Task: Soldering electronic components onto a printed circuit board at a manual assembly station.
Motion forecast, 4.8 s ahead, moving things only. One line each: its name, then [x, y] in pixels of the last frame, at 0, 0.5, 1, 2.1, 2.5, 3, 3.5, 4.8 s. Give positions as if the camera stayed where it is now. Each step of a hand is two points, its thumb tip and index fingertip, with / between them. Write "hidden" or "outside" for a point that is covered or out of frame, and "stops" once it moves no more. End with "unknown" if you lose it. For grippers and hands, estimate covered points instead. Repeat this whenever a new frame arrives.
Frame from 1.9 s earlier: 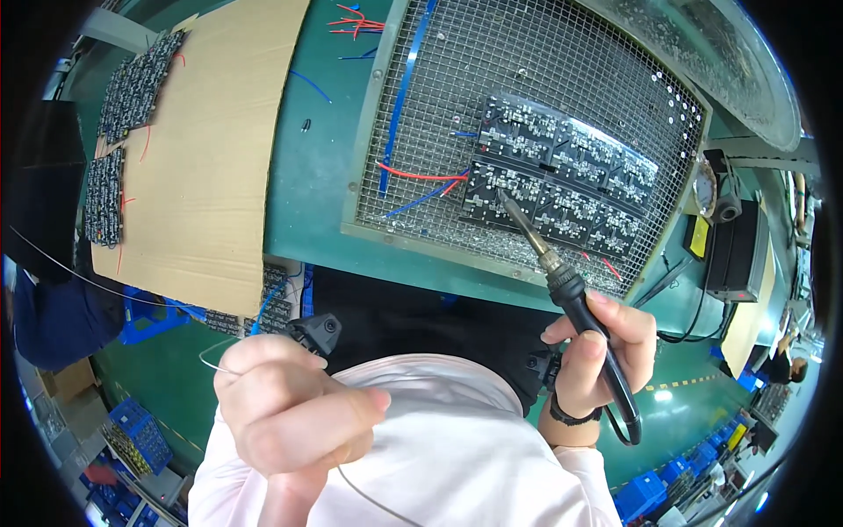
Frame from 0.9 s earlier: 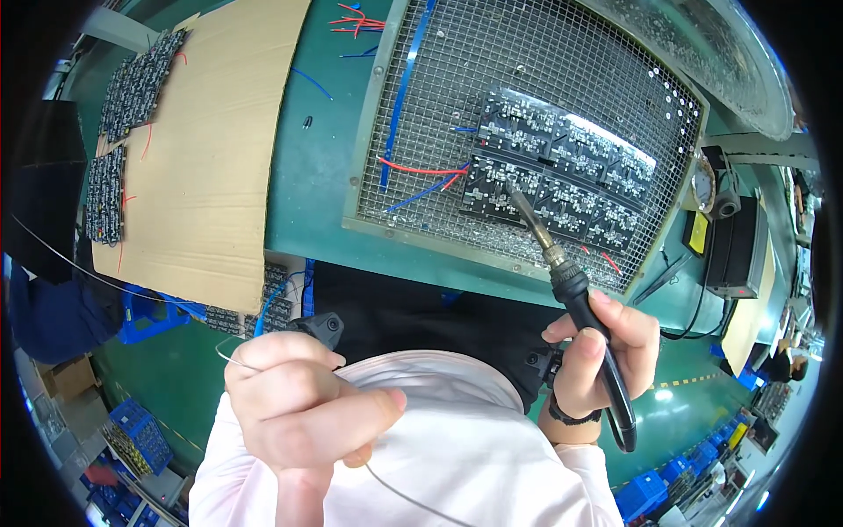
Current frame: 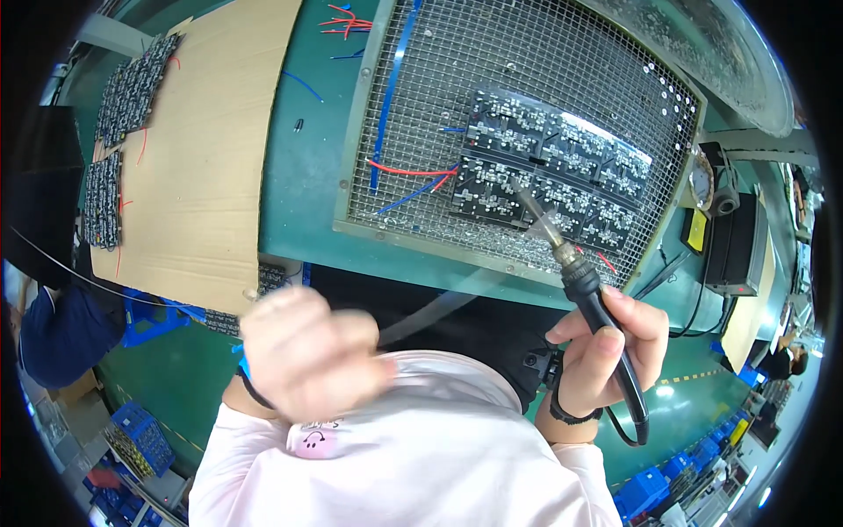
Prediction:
black soldering iron: [584, 287] [557, 288] [585, 286] [578, 270] [553, 279] [577, 285] [577, 273] [582, 299]
silver solder wire: [393, 333] [382, 270] [373, 274] [366, 264] [372, 258] [366, 259] [386, 250] [432, 273]
left hand: [370, 361]/[388, 358] [345, 297]/[362, 305] [345, 304]/[354, 309] [333, 277]/[345, 273] [343, 271]/[352, 264] [340, 271]/[348, 265] [356, 265]/[367, 258] [399, 284]/[407, 281]
right hand: [613, 335]/[609, 292] [579, 327]/[580, 284] [593, 341]/[604, 289] [598, 290]/[596, 261] [559, 305]/[576, 280] [578, 313]/[595, 286] [590, 292]/[595, 271] [581, 322]/[601, 302]

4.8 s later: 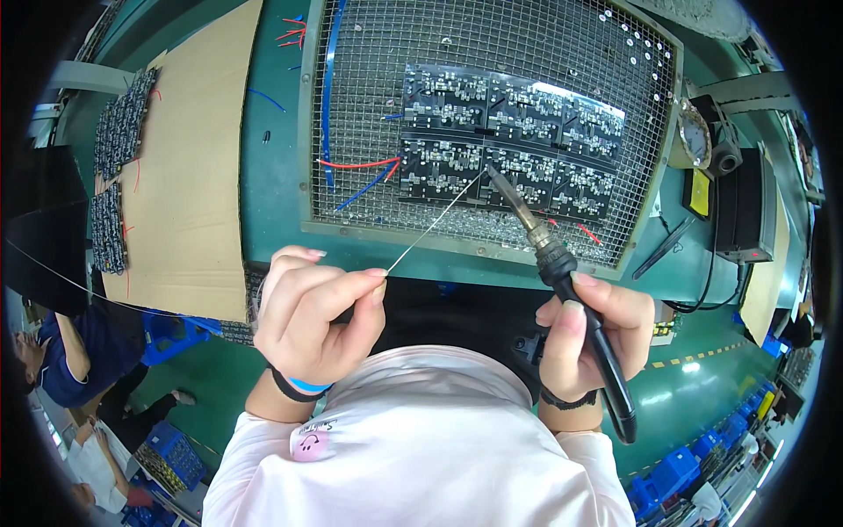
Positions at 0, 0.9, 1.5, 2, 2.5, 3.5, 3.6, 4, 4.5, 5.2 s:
black soldering iron: [561, 277] [549, 285] [571, 286] [577, 289] [592, 271] [591, 270] [591, 270] [590, 271] [595, 273] [645, 291]
silver solder wire: [395, 263] [393, 260] [406, 262] [389, 267] [420, 257] [419, 250] [413, 250] [424, 242] [416, 243] [459, 277]
left hand: [365, 278]/[368, 274] [364, 271]/[368, 270] [381, 276]/[386, 272] [383, 279]/[376, 270] [405, 275]/[402, 262] [397, 265]/[397, 252] [397, 264]/[396, 251] [404, 261]/[406, 245] [388, 260]/[387, 240] [416, 296]/[444, 279]
right hand: [562, 302]/[583, 279] [541, 319]/[567, 297] [561, 314]/[595, 291] [569, 323]/[597, 297] [609, 299]/[615, 271] [607, 300]/[614, 271] [608, 299]/[613, 272] [584, 299]/[612, 273] [612, 301]/[618, 275] [661, 317]/[669, 299]

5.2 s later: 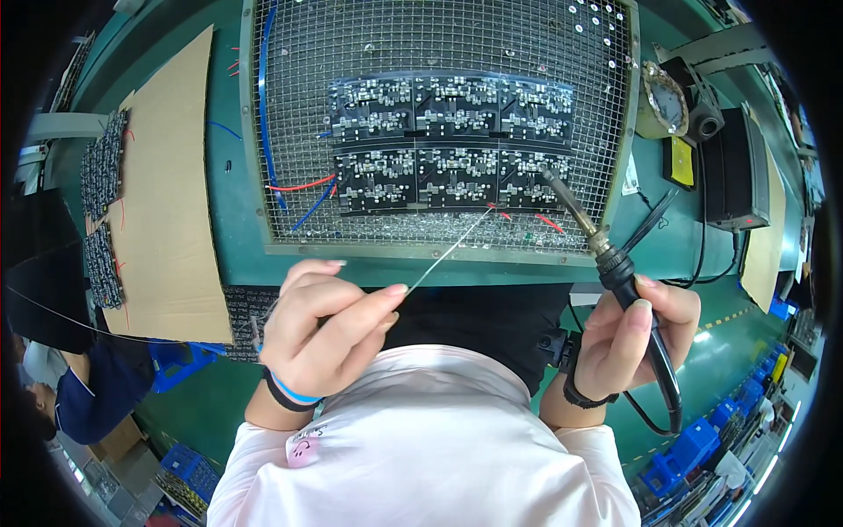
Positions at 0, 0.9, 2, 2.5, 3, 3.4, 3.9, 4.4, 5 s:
black soldering iron: [619, 278] [559, 284] [581, 280] [582, 286] [569, 287] [556, 289] [606, 276] [605, 272] [603, 268]
silver solder wire: [416, 283] [427, 249] [451, 241] [449, 239] [454, 236] [452, 239] [457, 239] [476, 222] [441, 225]
left hand: [378, 305]/[397, 287] [393, 277]/[411, 255] [414, 276]/[435, 249] [414, 274]/[433, 246] [418, 272]/[437, 243] [416, 275]/[436, 246] [418, 276]/[438, 245] [436, 260]/[455, 225] [397, 265]/[414, 233]
right hand: [638, 306]/[648, 284] [556, 317]/[577, 296] [575, 308]/[601, 289] [570, 314]/[601, 295] [569, 315]/[576, 298] [552, 319]/[548, 306] [623, 305]/[624, 281] [618, 292]/[624, 272] [626, 292]/[623, 271]

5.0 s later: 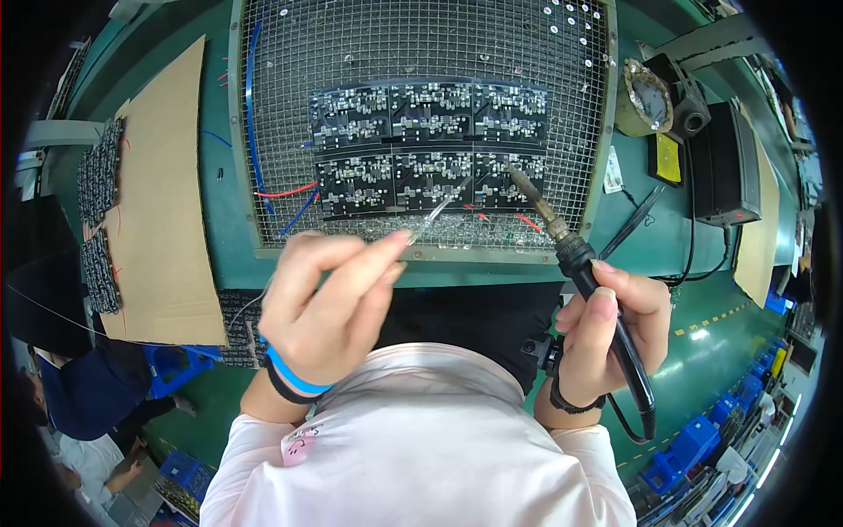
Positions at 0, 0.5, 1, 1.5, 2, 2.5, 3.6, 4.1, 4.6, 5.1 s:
black soldering iron: [582, 267] [666, 178] [647, 189] [647, 174] [621, 195] [595, 199] [596, 199] [607, 197] [612, 195] [590, 203]
silver solder wire: [421, 229] [235, 233] [259, 213] [285, 193] [448, 158] [448, 162] [458, 144] [460, 138] [452, 139] [453, 152]
left hand: [381, 268]/[395, 237] [245, 269]/[252, 241] [312, 232]/[286, 178] [316, 232]/[282, 179] [391, 207]/[414, 170] [389, 222]/[414, 170] [412, 188]/[431, 155] [415, 182]/[436, 149] [402, 199]/[422, 146] [403, 213]/[423, 157]
right hand: [606, 291]/[603, 270] [670, 195]/[679, 165] [617, 216]/[628, 176] [635, 243]/[638, 182] [670, 234]/[642, 185] [643, 245]/[617, 192] [636, 240]/[619, 198] [662, 231]/[631, 187] [663, 228]/[633, 191] [601, 236]/[613, 207]

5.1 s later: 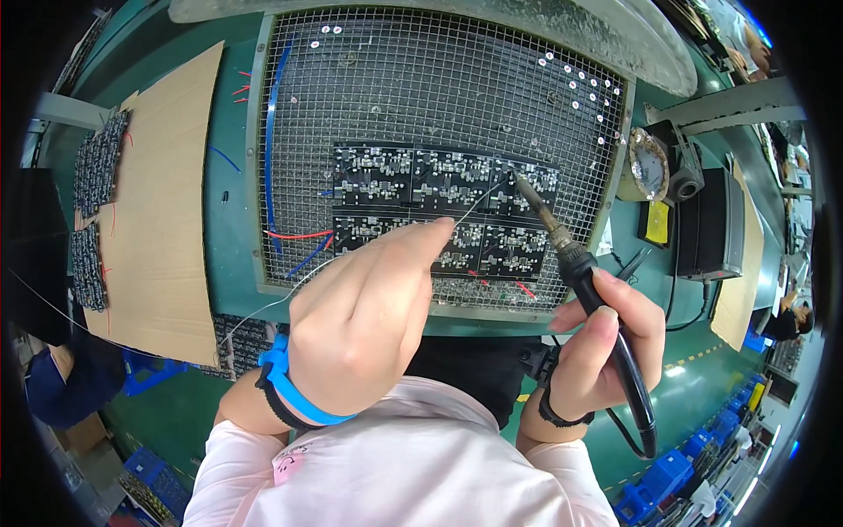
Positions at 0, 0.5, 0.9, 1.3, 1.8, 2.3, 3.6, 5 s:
black soldering iron: [581, 275] [574, 282] [648, 280] [664, 236] [637, 274] [527, 268] [509, 284] [639, 258]
silver solder wire: [462, 219] [443, 218] [354, 219] [272, 230] [305, 233] [324, 260] [390, 217] [318, 266]
left hand: [408, 269]/[435, 223] [388, 252]/[415, 222] [306, 279]/[328, 243] [278, 293]/[276, 245] [284, 286]/[276, 243] [298, 281]/[295, 264] [357, 244]/[363, 223] [278, 290]/[303, 284]
right hand: [587, 307]/[601, 279] [577, 323]/[595, 286] [658, 317]/[661, 281] [655, 252]/[669, 231] [643, 307]/[654, 275] [538, 298]/[547, 267] [504, 324]/[530, 291] [639, 304]/[648, 260]

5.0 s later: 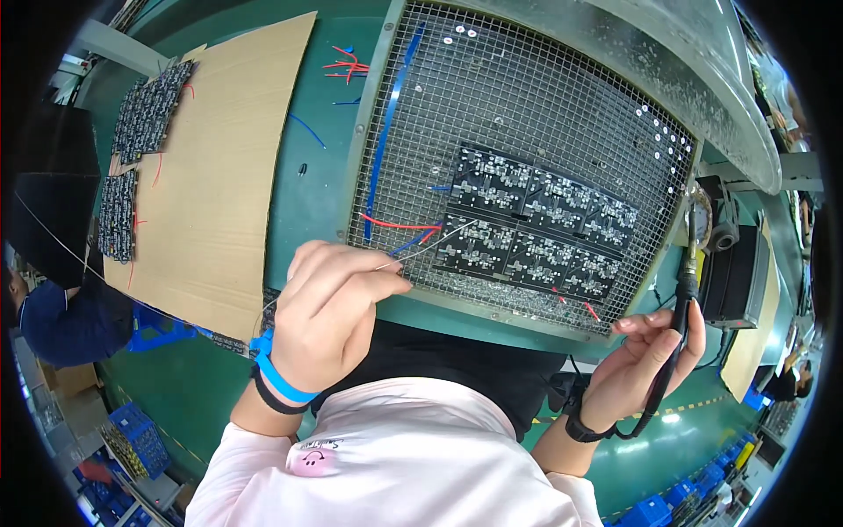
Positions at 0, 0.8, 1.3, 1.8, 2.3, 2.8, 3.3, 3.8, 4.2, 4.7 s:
black soldering iron: [685, 296] [641, 271] [683, 312] [721, 260] [747, 214] [763, 175] [692, 279] [632, 279] [634, 278] [649, 274]
silver solder wire: [407, 258] [415, 180] [395, 209] [269, 169] [68, 283] hidden hidden hidden [511, 133] [542, 96]
black circuit board panel with red and blue leads: [540, 224] [538, 225] [560, 274] [675, 268] hidden hidden hidden hidden hidden hidden
black circuit board panel with red and blue leads: [119, 215] [119, 215] [119, 215] [119, 215] [119, 215] [123, 204] [395, 229] [533, 207] [535, 212] [557, 183]
left hand: [358, 275]/[389, 274] [442, 269]/[440, 186] [438, 322]/[427, 224] [354, 303]/[283, 194] [118, 259]/[83, 277] [143, 227]/[113, 226] [359, 322]/[280, 177] [469, 251]/[551, 146] [472, 263]/[556, 148] [490, 226]/[586, 124]
right hand: [681, 337]/[691, 299] [621, 274]/[640, 251] [639, 345]/[686, 302] [717, 335]/[716, 302] [731, 93]/[730, 76] [745, 158]/[745, 122] [665, 291]/[689, 252] [590, 286]/[623, 257] [591, 293]/[629, 260] [602, 286]/[645, 254]

